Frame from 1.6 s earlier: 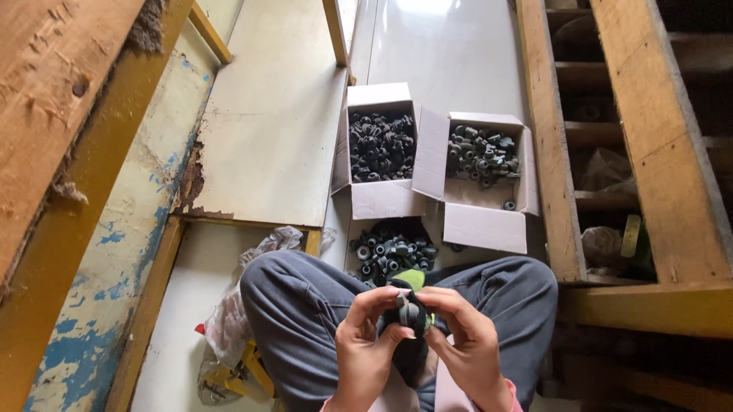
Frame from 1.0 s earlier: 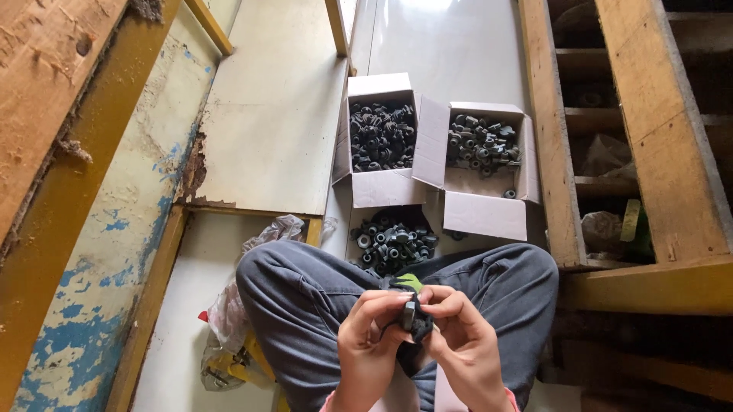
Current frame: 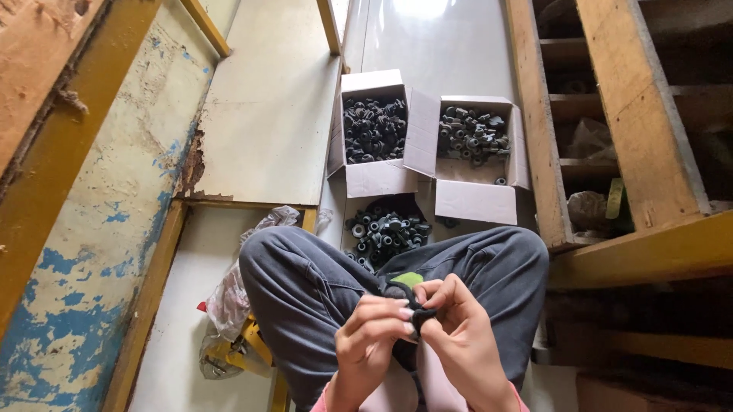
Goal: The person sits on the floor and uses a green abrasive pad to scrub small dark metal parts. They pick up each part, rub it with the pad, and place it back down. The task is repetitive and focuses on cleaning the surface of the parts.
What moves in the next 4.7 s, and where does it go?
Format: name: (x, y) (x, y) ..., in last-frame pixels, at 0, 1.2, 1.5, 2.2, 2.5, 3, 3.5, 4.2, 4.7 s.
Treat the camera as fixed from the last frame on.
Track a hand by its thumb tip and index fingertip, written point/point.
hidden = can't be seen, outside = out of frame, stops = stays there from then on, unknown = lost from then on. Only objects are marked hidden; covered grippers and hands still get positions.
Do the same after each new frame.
green abrasive pad: (410, 294) (394, 251) (396, 262) (412, 281) (412, 260) (394, 263) (396, 267) (400, 241) (410, 263)
small dark metal part: (410, 324) (384, 267) (383, 259) (397, 265) (379, 265) (390, 274) (393, 279) (393, 265) (392, 260)
left hand: (401, 325)/(409, 329) (383, 275)/(378, 251) (377, 266)/(377, 262) (380, 268)/(395, 272) (375, 270)/(370, 254) (380, 275)/(382, 260) (389, 280)/(394, 267) (388, 269)/(394, 255) (386, 261)/(392, 249)
right hand: (420, 323)/(433, 313) (407, 268)/(403, 259) (407, 272)/(404, 264) (410, 266)/(400, 267) (428, 262)/(425, 254) (399, 278)/(401, 265) (398, 288)/(411, 280) (408, 276)/(404, 268) (421, 264)/(417, 262)

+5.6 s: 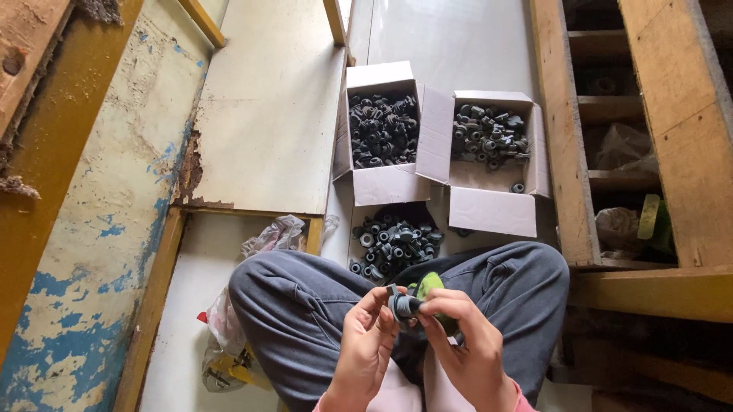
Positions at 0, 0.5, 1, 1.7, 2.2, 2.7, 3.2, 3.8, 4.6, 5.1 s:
green abrasive pad: (433, 295) (430, 293) (437, 291) (437, 294) (431, 300) (449, 306) (413, 292) (414, 304) (435, 294) (407, 282)
small dark metal part: (401, 304) (408, 306) (412, 310) (415, 307) (391, 284) (401, 304) (412, 315) (411, 300) (411, 297) (408, 304)
left hand: (389, 309)/(401, 290) (398, 318)/(402, 293) (405, 322)/(402, 294) (409, 320)/(410, 290) (383, 296)/(385, 267) (391, 316)/(398, 293) (420, 328)/(412, 306) (414, 320)/(411, 290) (406, 310)/(404, 282) (416, 322)/(408, 283)
right hand: (427, 318)/(423, 311) (425, 319)/(431, 320) (435, 317)/(438, 302) (433, 318)/(451, 291) (441, 304)/(419, 281) (471, 308)/(460, 297) (429, 316)/(425, 312) (422, 296)/(428, 306) (448, 271)/(453, 271) (422, 309)/(414, 307)

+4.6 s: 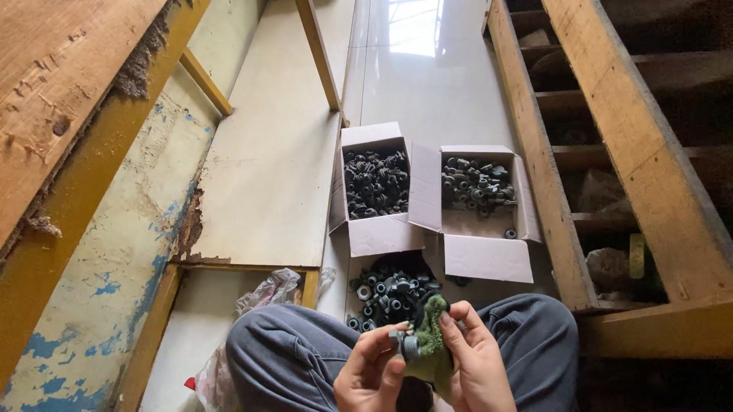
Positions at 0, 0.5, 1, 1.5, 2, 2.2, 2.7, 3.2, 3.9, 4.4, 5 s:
green abrasive pad: (432, 343) (401, 329) (400, 332) (403, 339) (388, 327) (384, 327) (387, 333) (395, 348) (398, 345) (391, 338) (398, 349)
small dark metal part: (405, 344) (403, 353) (391, 346) (401, 356) (393, 355) (390, 355) (381, 354) (390, 356) (386, 351) (395, 362) (399, 362)
left hand: (400, 358)/(398, 329) (411, 372)/(403, 331) (394, 360)/(386, 329) (394, 366)/(392, 333) (377, 359)/(396, 333) (378, 369)/(389, 337) (378, 376)/(379, 347) (379, 360)/(377, 341) (378, 363)/(377, 351) (389, 367)/(392, 361) (404, 381)/(400, 348)
right hand: (443, 318)/(448, 318) (417, 357)/(409, 355) (414, 358)/(413, 350) (405, 361)/(410, 379) (393, 372)/(391, 372) (391, 373)/(382, 363) (394, 374)/(396, 354) (410, 368)/(418, 366) (403, 373)/(395, 376) (411, 359)/(405, 356) (427, 353)/(425, 354)

